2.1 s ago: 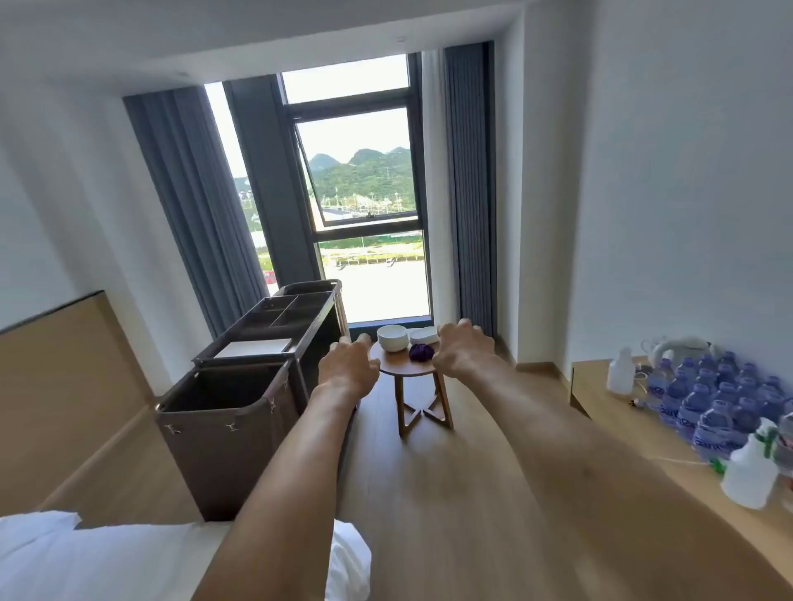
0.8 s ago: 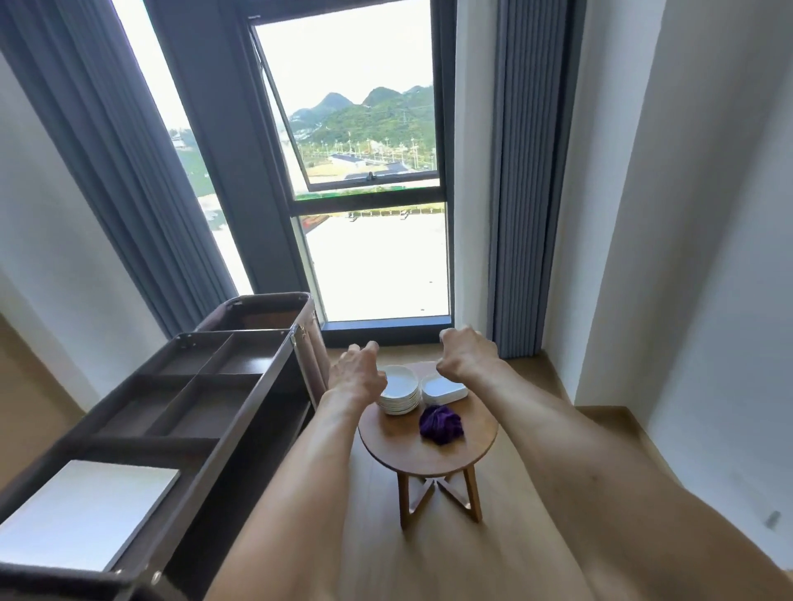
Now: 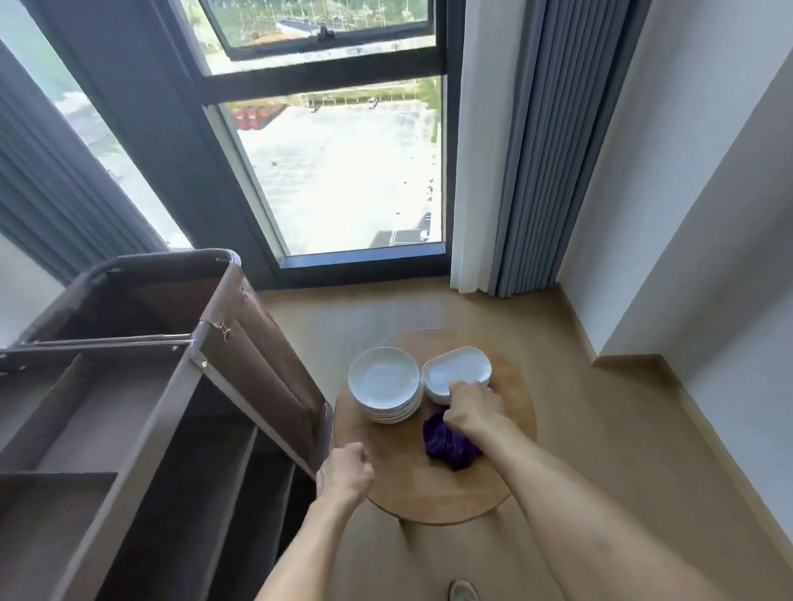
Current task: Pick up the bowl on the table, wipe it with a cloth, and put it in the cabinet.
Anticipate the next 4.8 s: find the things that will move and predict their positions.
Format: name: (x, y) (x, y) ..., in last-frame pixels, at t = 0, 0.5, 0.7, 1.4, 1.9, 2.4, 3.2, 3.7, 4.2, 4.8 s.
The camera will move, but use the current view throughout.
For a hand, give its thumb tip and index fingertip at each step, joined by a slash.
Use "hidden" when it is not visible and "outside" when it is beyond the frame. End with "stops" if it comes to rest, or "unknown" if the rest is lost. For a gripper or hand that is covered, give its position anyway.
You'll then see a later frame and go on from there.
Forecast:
purple cloth: (449, 442) (449, 442) (455, 436) (468, 452) (459, 446) (412, 373) (412, 396) (423, 408) (436, 421) (435, 434)
round white shallow bowl: (383, 377) (383, 377) (383, 377) (383, 383) (382, 383) (385, 375) (378, 368) (399, 395) (420, 424) (415, 438)
left hand: (362, 461)/(370, 458) (401, 458)/(409, 462) (393, 431)/(398, 431) (352, 363)/(355, 357) (362, 390)/(367, 375) (365, 382)/(372, 376) (355, 368)/(355, 362) unknown
right hand: (454, 411)/(451, 403) (434, 413)/(432, 411) (430, 400)/(431, 394) (434, 413)/(441, 420) (467, 401)/(460, 412) (391, 363)/(395, 354) (389, 385)/(395, 381) unknown

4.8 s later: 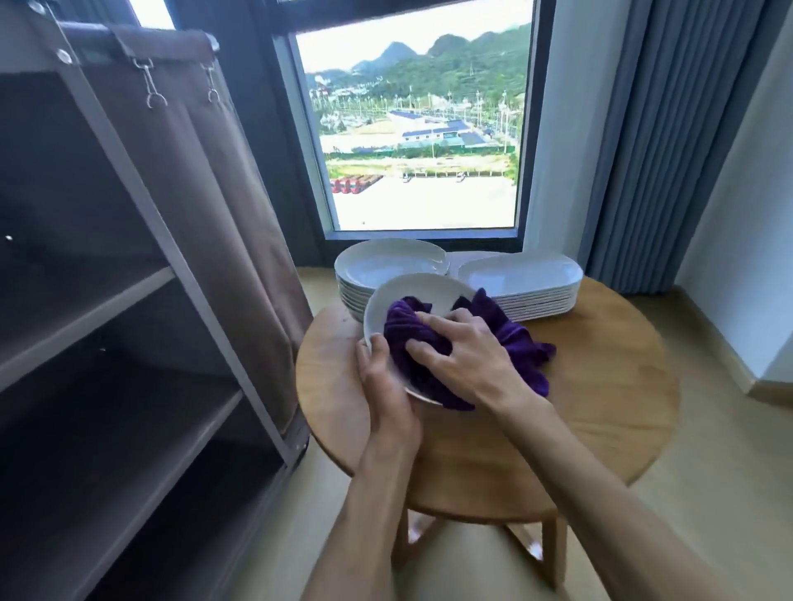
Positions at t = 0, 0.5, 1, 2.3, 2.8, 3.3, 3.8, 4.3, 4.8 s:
purple cloth: (465, 347) (431, 310) (426, 317) (425, 307) (466, 368) (447, 372) (449, 315) (441, 285) (436, 292)
round white shallow bowl: (424, 335) (418, 275) (420, 339) (423, 346) (407, 346) (377, 316) (382, 295) (377, 286) (379, 304)
left hand: (386, 336)/(399, 325) (363, 287)/(375, 277) (379, 324)/(378, 297) (372, 326)/(377, 307) (369, 338)/(367, 311) (341, 320)/(335, 295) (347, 313)/(333, 260) (334, 323)/(343, 284) (332, 330)/(348, 304)
right hand: (409, 338)/(414, 309) (375, 288)/(376, 277) (401, 271)/(409, 286) (400, 281)/(415, 282) (445, 324)/(458, 319) (422, 331)/(432, 321) (422, 302)/(435, 286) (415, 280)/(427, 259) (415, 296)/(429, 271)

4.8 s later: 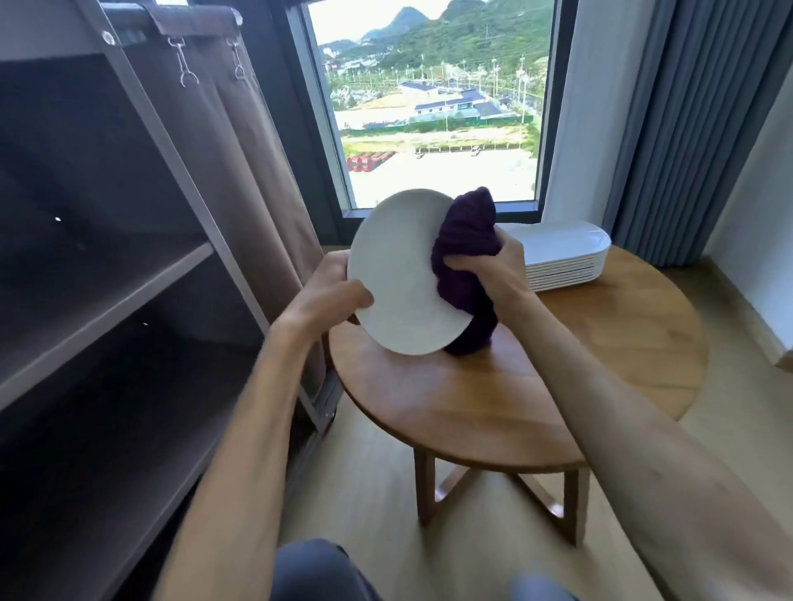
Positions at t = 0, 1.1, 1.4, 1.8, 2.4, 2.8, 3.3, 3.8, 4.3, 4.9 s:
purple cloth: (466, 260) (495, 285) (475, 270) (463, 245) (477, 279) (499, 281) (533, 261) (556, 246) (552, 241) (530, 247)
round white shallow bowl: (413, 271) (419, 260) (417, 265) (414, 250) (430, 282) (455, 280) (479, 248) (516, 223) (495, 227) (475, 231)
left hand: (369, 297)/(383, 273) (394, 266)/(375, 232) (398, 284)/(383, 248) (399, 281)/(359, 233) (408, 309)/(391, 262) (424, 299)/(425, 254) (455, 306)/(454, 267) (495, 294)/(492, 245) (490, 295)/(470, 253) (474, 309)/(470, 270)
right hand: (446, 264)/(458, 240) (494, 219)/(493, 219) (464, 252)/(464, 236) (446, 254)/(461, 255) (457, 303)/(466, 293) (475, 300)/(488, 295) (502, 280)/(510, 269) (519, 262)/(524, 250) (512, 257)/(518, 248) (489, 255)/(491, 250)

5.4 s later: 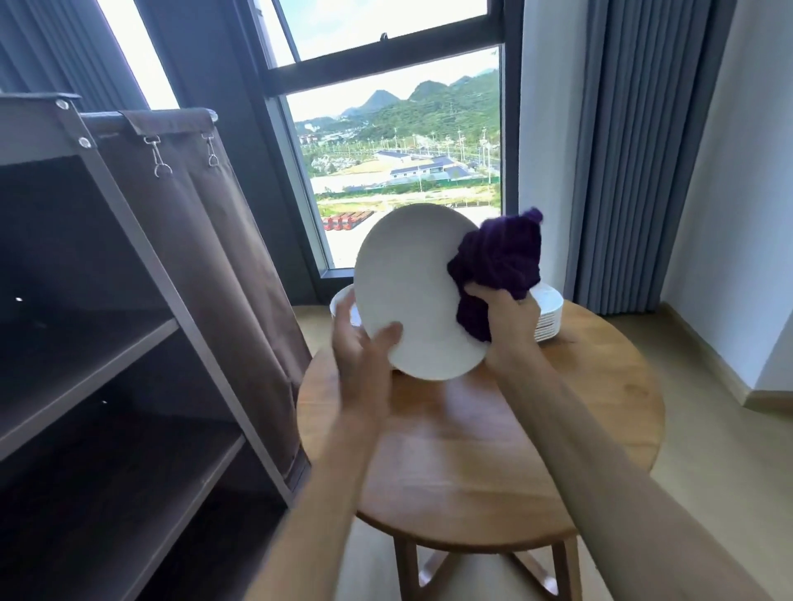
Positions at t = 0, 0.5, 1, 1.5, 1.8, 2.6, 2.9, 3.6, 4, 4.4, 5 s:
purple cloth: (498, 266) (532, 300) (533, 301) (536, 294) (499, 365) hidden hidden hidden hidden (506, 384) (491, 387)
round white shallow bowl: (421, 291) (471, 344) (484, 362) (425, 355) (377, 332) outside outside outside hidden hidden hidden
round white shallow bowl: (343, 301) (343, 301) (343, 301) (343, 301) (343, 301) (343, 301) (343, 301) (343, 301) (343, 301) (343, 301) (381, 299)
left hand: (405, 336)/(382, 297) (430, 354)/(438, 310) (425, 369)/(473, 336) (374, 351)/(381, 341) (342, 367)/(350, 335) outside outside outside outside (305, 295)/(288, 283) (340, 316)/(331, 318)
right hand: (461, 292)/(478, 275) (506, 326)/(519, 312) (509, 313)/(523, 309) (518, 320)/(552, 295) (499, 361)/(514, 330) outside outside outside outside (365, 297)/(359, 301) (455, 362)/(488, 365)

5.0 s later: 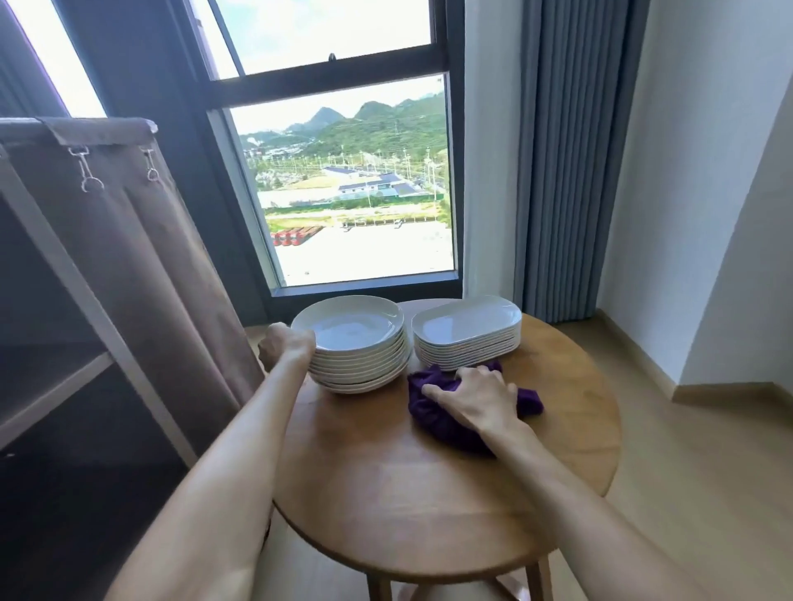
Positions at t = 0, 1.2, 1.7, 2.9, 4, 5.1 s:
purple cloth: (465, 406) (411, 347) (412, 398) (408, 385) (416, 313) (383, 332)
round white shallow bowl: (348, 322) (338, 327) (355, 336) (365, 320) (378, 355) (389, 365)
left hand: (302, 341)/(292, 343) (326, 373)/(287, 345) (347, 398)/(289, 368) (361, 396)/(337, 353) (349, 337)/(357, 312) (364, 323)/(364, 314)
right hand: (426, 383)/(457, 383) (383, 307)/(378, 304) (387, 364)/(390, 379) (380, 350)/(385, 362) (398, 297)/(419, 281) (363, 289)/(370, 302)

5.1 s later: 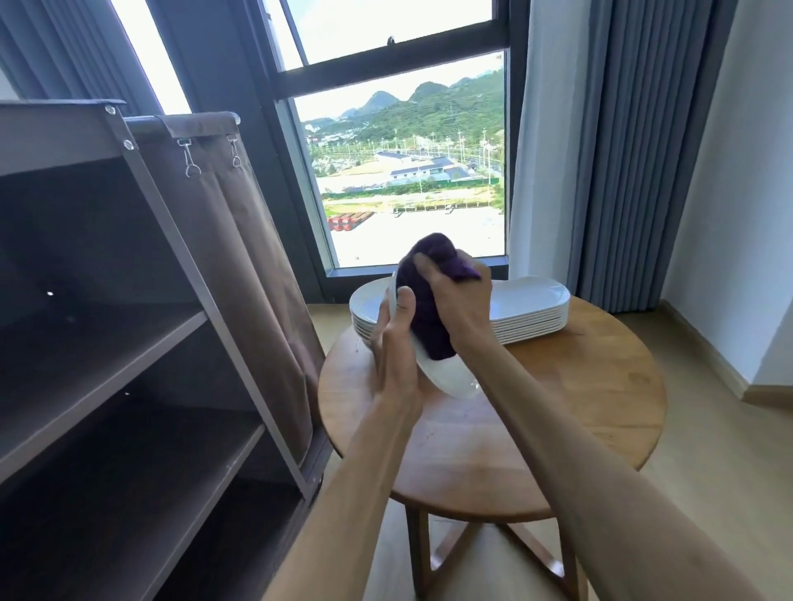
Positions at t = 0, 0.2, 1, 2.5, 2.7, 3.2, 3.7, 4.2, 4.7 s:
purple cloth: (434, 291) (423, 312) (422, 342) (451, 330) (464, 340) (456, 333) (467, 335) (474, 326) (470, 323)
round white shallow bowl: (436, 332) (403, 291) (405, 308) (403, 313) (416, 339) (420, 306) (428, 310) (434, 309) (418, 333)
left hand: (416, 287)/(416, 282) (397, 261)/(398, 273) (383, 285)/(395, 298) (397, 350)/(362, 322) (380, 351)/(386, 308) (398, 352)/(392, 318) (421, 361)/(405, 321) (412, 334)/(400, 295) (385, 345)/(391, 311)
right hand: (416, 259)/(422, 271) (395, 293)/(397, 292) (436, 282)/(396, 315) (435, 335)/(441, 330) (446, 349)/(451, 339) (441, 333)/(442, 327) (448, 333)/(445, 331) (455, 329)/(454, 322) (455, 326)/(454, 313)

